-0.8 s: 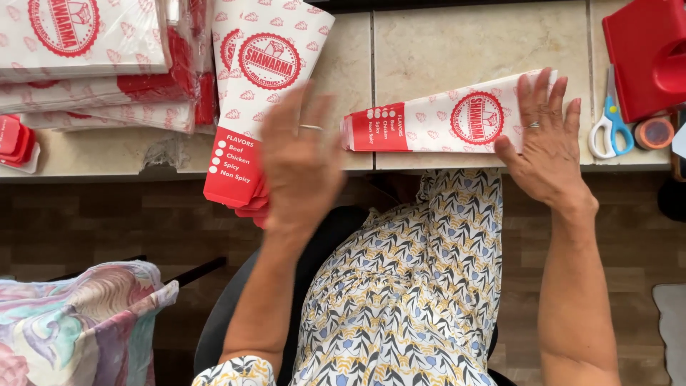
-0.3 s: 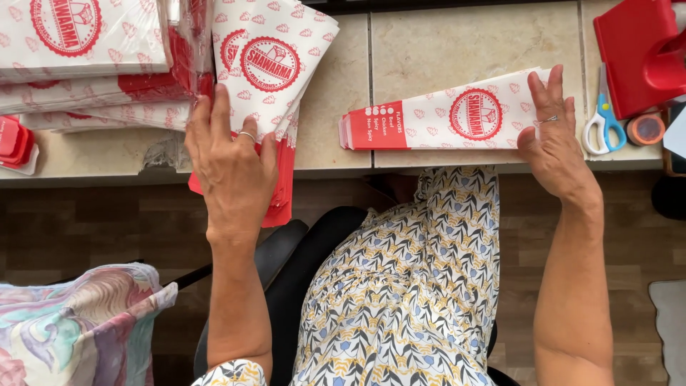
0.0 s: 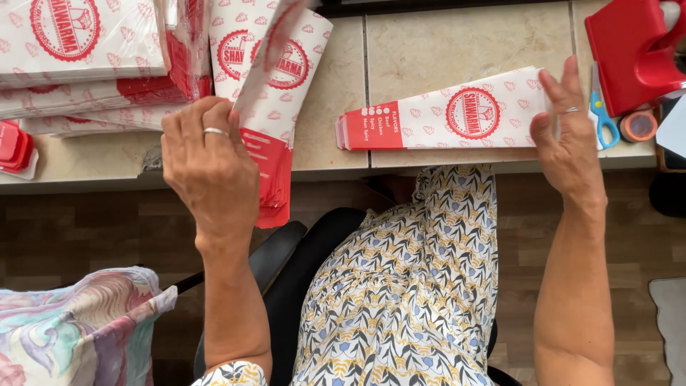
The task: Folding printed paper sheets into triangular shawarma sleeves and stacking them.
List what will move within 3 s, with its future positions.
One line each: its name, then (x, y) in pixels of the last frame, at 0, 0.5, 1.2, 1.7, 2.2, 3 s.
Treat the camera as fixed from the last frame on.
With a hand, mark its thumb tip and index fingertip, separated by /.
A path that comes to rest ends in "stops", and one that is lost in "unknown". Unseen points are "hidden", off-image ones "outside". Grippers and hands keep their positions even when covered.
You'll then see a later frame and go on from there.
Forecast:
printed shawarma paper sleeve: (260, 75) (466, 138) (472, 142) (464, 146) (249, 120) (435, 167)
shawarma sleeve with flavor checklist: hidden hidden (484, 174) (473, 135) (465, 106) (454, 99)
left hand: (233, 107)/(232, 111) (417, 206)/(394, 120) (403, 190)/(405, 135) (376, 202)/(372, 131) (229, 192)/(179, 131) (353, 219)/(346, 148)
right hand: (538, 113)/(541, 68) (531, 135)/(561, 110) (545, 135)/(564, 125) (571, 113)/(583, 117) (568, 100)/(569, 99) (514, 125)/(530, 110)

